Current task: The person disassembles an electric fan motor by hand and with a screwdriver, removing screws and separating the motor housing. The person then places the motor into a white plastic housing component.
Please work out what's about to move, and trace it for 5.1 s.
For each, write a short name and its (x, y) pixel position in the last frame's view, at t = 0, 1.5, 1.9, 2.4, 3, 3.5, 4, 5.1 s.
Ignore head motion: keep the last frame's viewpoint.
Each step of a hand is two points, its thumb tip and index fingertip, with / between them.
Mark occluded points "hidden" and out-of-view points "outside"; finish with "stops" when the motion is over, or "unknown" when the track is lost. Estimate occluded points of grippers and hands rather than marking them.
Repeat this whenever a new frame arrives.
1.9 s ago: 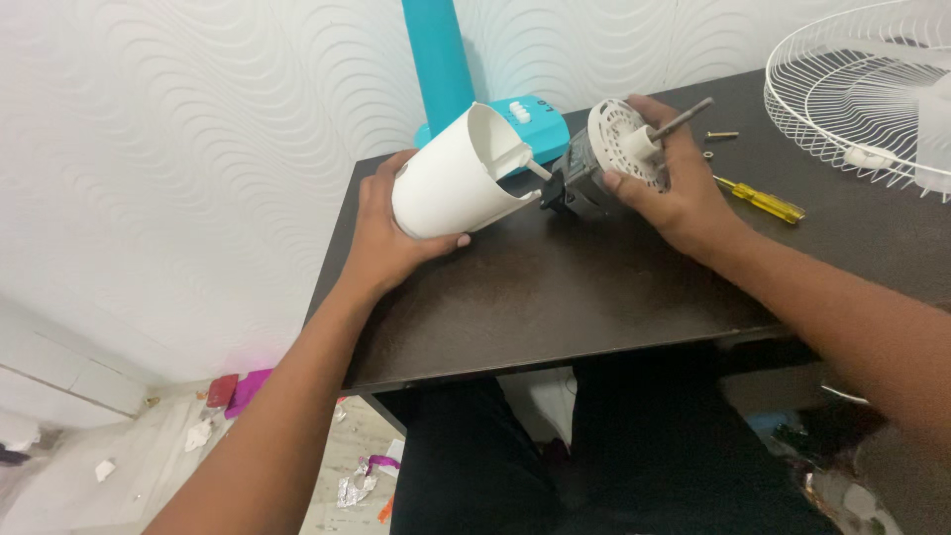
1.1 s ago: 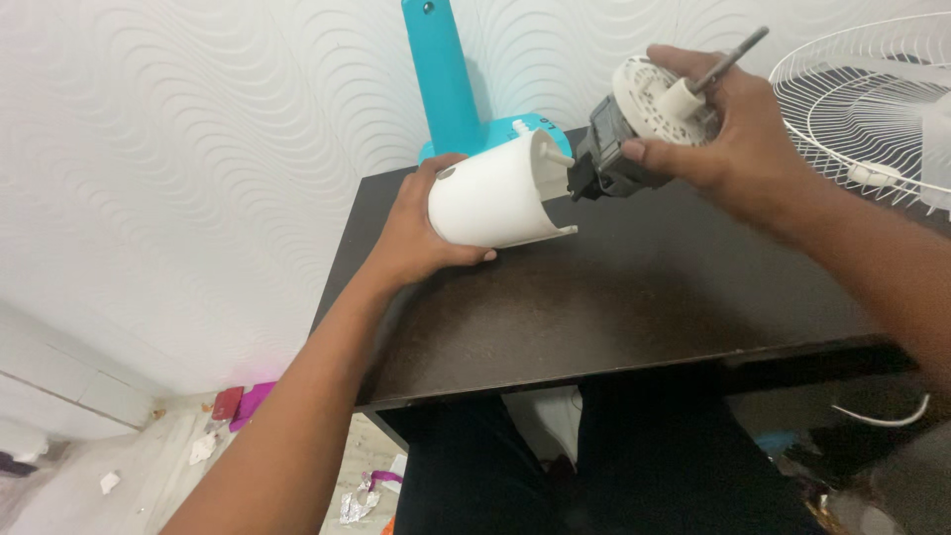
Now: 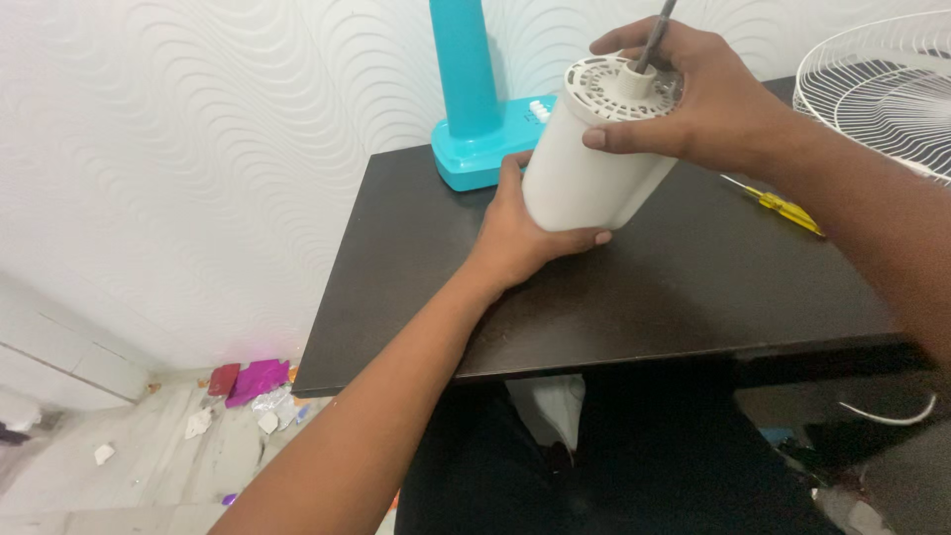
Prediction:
white plastic motor housing: (591, 171) (571, 186) (557, 199) (555, 202) (549, 202) stops
fan motor with vented plate and shaft: (624, 92) (563, 110) (557, 114) (542, 114) (522, 118) (527, 118) (542, 124) (517, 121)
left hand: (603, 237)/(533, 157) (575, 210)/(504, 142) (501, 137)/(476, 88) (547, 136)/(504, 92) (530, 133)/(486, 97) (500, 138)/(483, 92) (516, 136)/(501, 89) (528, 139)/(480, 93)
right hand: (595, 154)/(600, 60) (621, 150)/(602, 68) (600, 189)/(585, 86) (572, 153)/(564, 90) (547, 145)/(530, 110) (552, 188)/(544, 82) (522, 191)/(564, 90) (571, 209)/(558, 73)

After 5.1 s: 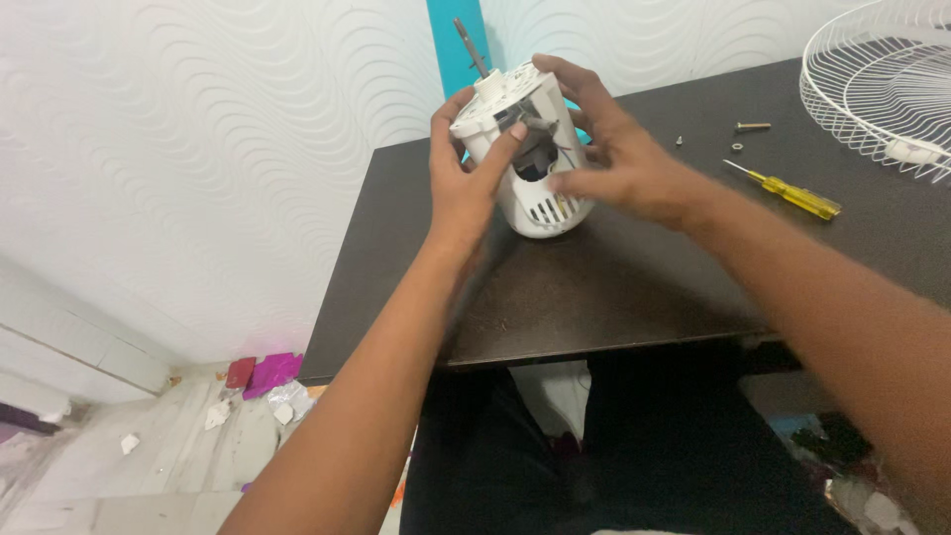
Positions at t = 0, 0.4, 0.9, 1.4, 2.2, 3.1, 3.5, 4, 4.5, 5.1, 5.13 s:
white plastic motor housing: (536, 190) (562, 179) (573, 177) (586, 163) (597, 178) (605, 160) (599, 180) (589, 178) (545, 186) (557, 182) (558, 182)
fan motor with vented plate and shaft: (508, 110) (514, 120) (577, 96) (594, 89) (620, 104) (629, 97) (623, 108) (618, 110) (604, 127) (594, 118) (595, 117)
left hand: (519, 128)/(472, 82) (502, 136)/(486, 98) (524, 102)/(530, 47) (589, 187)/(553, 102) (585, 216)/(571, 89) (638, 176)/(576, 130) (599, 163)/(574, 147) (588, 150)/(528, 104) (537, 117)/(558, 94) (532, 106)/(550, 79) (530, 106)/(548, 80)
right hand: (564, 198)/(548, 59) (564, 134)/(564, 52) (576, 162)/(600, 59) (607, 129)/(613, 48) (616, 157)/(575, 76) (621, 112)/(605, 59) (613, 125)/(601, 65) (612, 129)/(592, 67) (579, 198)/(619, 28) (594, 144)/outside (595, 139)/(639, 3)

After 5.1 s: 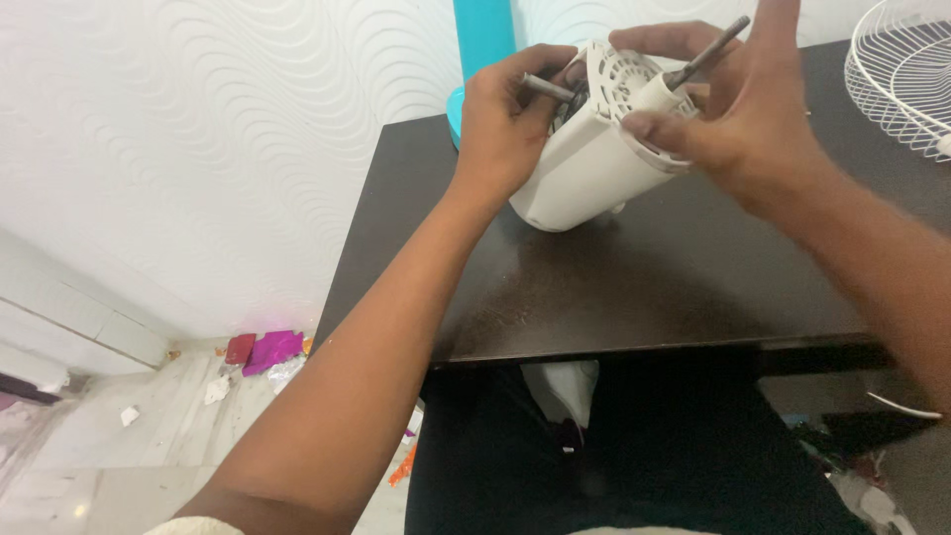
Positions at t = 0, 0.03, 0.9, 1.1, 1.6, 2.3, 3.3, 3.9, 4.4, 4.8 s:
white plastic motor housing: (580, 171) (580, 171) (573, 171) (574, 168) (566, 165) (566, 173) (563, 174) stops
fan motor with vented plate and shaft: (627, 103) (627, 102) (615, 109) (614, 101) (596, 99) (595, 112) (590, 110) (575, 112) stops
left hand: (557, 87)/(579, 59) (555, 88)/(577, 60) (549, 80)/(564, 62) (543, 80)/(558, 55) (535, 70)/(547, 59) (534, 79)/(540, 63) (523, 65)/(534, 67) (504, 77)/(519, 72) (472, 85)/(525, 83) (492, 113)/(515, 69)
right hand: (630, 131)/outside (631, 125)/outside (588, 58)/(575, 44) (578, 50)/(570, 42) (556, 51)/(550, 42) (556, 66)/(554, 48) (560, 61)/(559, 38) (537, 68)/(546, 40) (538, 70)/(555, 67) (540, 65)/(558, 46)

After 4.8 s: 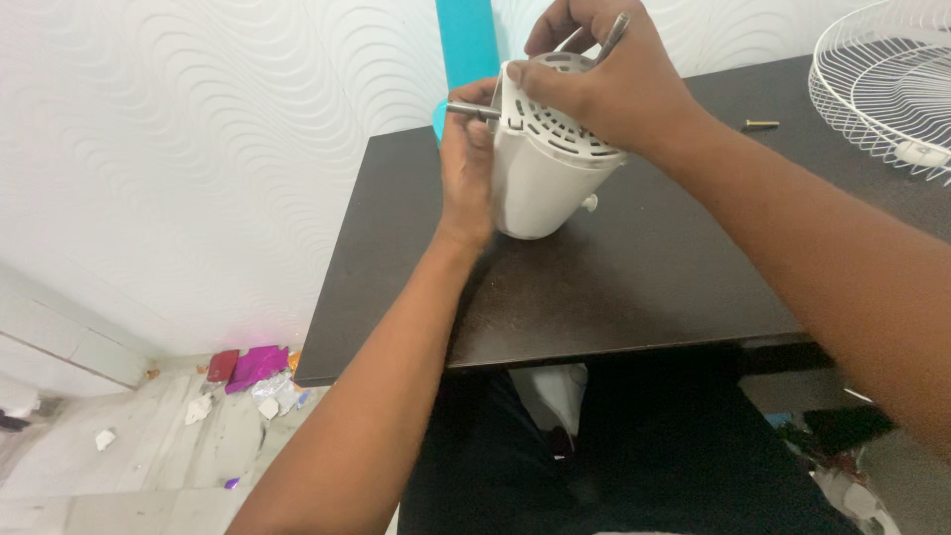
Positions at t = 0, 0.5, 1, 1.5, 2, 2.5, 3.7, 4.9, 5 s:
white plastic motor housing: (542, 181) (553, 178) (544, 173) (539, 168) (538, 163) (528, 167) (611, 166) (580, 168) (577, 171)
fan motor with vented plate and shaft: (559, 114) (593, 117) (564, 114) (555, 103) (559, 101) (530, 102) (666, 128) (579, 87) (575, 91)
left hand: (477, 120)/(498, 77) (587, 161)/(530, 95) (583, 189)/(502, 76) (578, 170)/(512, 93) (572, 168)/(508, 95) (546, 160)/(507, 114) (646, 107)/(619, 104) (512, 105)/(536, 106) (513, 113)/(534, 111)
right hand: (523, 73)/(539, 55) (589, 28)/(559, 55) (536, 42)/(540, 64) (512, 69)/(524, 67) (521, 100)/(523, 49) (487, 119)/(489, 70) (634, 87)/(633, 86) (580, 157)/(627, 68) (585, 160)/(625, 89)

